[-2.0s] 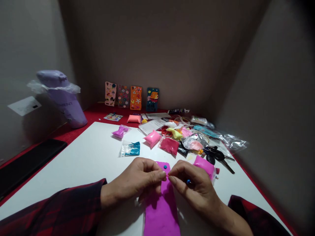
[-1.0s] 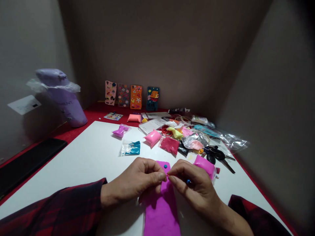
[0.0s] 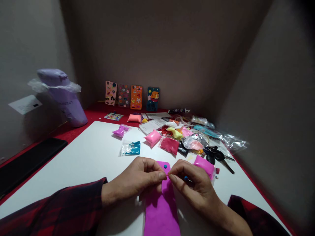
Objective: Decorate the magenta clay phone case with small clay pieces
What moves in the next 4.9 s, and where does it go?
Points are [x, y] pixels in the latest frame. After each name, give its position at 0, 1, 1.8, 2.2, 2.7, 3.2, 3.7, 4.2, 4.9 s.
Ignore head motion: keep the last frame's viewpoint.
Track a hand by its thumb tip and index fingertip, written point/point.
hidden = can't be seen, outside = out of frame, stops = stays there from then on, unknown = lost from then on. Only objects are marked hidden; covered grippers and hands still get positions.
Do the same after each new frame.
thin red clay strip: [167, 175] [168, 175] [166, 161] [164, 158] [165, 160] [166, 160] [166, 162] stops
blue sculpting tool: [187, 178] [188, 180] [177, 155] [175, 153] [175, 154] [175, 156] [174, 160] [173, 166] [173, 170]
left hand: [169, 174]/[164, 180] [170, 173]/[164, 180] [158, 155]/[162, 157] [160, 157]/[164, 161] [160, 157]/[164, 161] [156, 163]/[165, 162] [160, 165]/[165, 164] stops
right hand: [172, 176]/[172, 182] [172, 177]/[171, 181] [173, 160]/[175, 165] [171, 157]/[174, 163] [171, 158]/[172, 163] [172, 159]/[173, 163] [174, 163]/[174, 166] [174, 167]/[169, 168] [174, 170]/[170, 171]

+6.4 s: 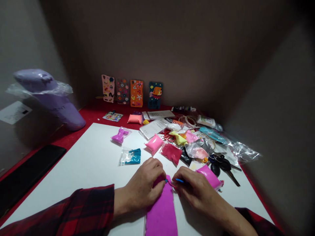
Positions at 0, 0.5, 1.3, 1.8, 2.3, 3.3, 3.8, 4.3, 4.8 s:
thin red clay strip: [169, 182] [167, 189] [168, 188] [167, 189] [166, 189] [165, 188] stops
blue sculpting tool: [180, 181] [176, 184] [179, 188] [179, 189] [179, 190] [180, 190] [179, 189] [178, 191] [180, 188]
left hand: [163, 181]/[165, 182] [162, 180]/[165, 181] [161, 188]/[163, 191] [161, 189]/[163, 194] [160, 190]/[162, 194] [160, 188]/[163, 191] [159, 187]/[163, 188] [158, 187]/[162, 187] [158, 184]/[163, 185]
right hand: [178, 183]/[176, 186] [174, 189]/[176, 192] [179, 189]/[175, 192] [178, 189]/[174, 193] [179, 191]/[171, 194] [179, 190]/[167, 188] [179, 190]/[167, 187] [179, 193]/[166, 192] [175, 191]/[167, 187]

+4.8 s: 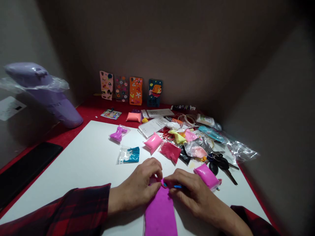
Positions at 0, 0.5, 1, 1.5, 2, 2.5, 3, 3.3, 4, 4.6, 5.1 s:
blue sculpting tool: [178, 187] [178, 181] [176, 180] [178, 178] [177, 176] [177, 176] [176, 173] [174, 171] [175, 172] [176, 175] [176, 177]
left hand: [156, 183]/[162, 184] [157, 182]/[162, 181] [158, 181]/[164, 180] [151, 176]/[160, 176] [153, 175]/[160, 178] [157, 173]/[162, 177] [158, 173]/[160, 176] [160, 173]/[163, 178] [165, 184]/[161, 184] [166, 184]/[161, 185] [162, 184]/[165, 185]
right hand: [174, 189]/[165, 186] [169, 190]/[166, 187] [172, 182]/[166, 186] [174, 180]/[165, 184] [172, 179]/[167, 185] [171, 178]/[169, 184] [169, 177]/[167, 177] [167, 174]/[166, 177] [170, 175]/[171, 179] [172, 179]/[176, 185] [173, 182]/[178, 187]

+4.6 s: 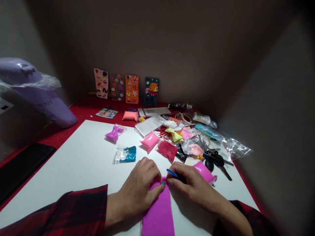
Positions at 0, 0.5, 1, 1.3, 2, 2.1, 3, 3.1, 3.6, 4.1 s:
blue sculpting tool: [173, 174] [173, 175] [174, 177] [173, 178] [173, 184] [173, 185] [176, 189] [175, 189] [177, 187] [177, 185]
right hand: [169, 178]/[173, 183] [170, 181]/[175, 185] [172, 183]/[175, 185] [170, 183]/[174, 188] [173, 186]/[171, 191] [173, 188]/[169, 192] [175, 189]/[164, 191] [175, 188]/[163, 190] [176, 187]/[166, 188] [177, 185]/[163, 183]

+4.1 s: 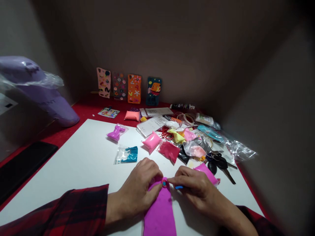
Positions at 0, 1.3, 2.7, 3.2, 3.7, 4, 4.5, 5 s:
blue sculpting tool: [179, 187] [178, 187] [180, 192] [180, 193] [191, 182] [191, 188] [193, 189] [202, 183]
left hand: [161, 182]/[162, 184] [159, 183]/[162, 184] [155, 179]/[160, 183] [155, 185]/[162, 188] [155, 174]/[147, 188] [146, 177]/[139, 187] [149, 177]/[139, 189] [151, 177]/[138, 190]
right hand: [179, 187]/[165, 185] [178, 187]/[167, 187] [182, 191]/[168, 189] [184, 191]/[168, 187] [189, 179]/[177, 180] [187, 189]/[180, 191] [189, 191]/[180, 192] [199, 181]/[189, 185]

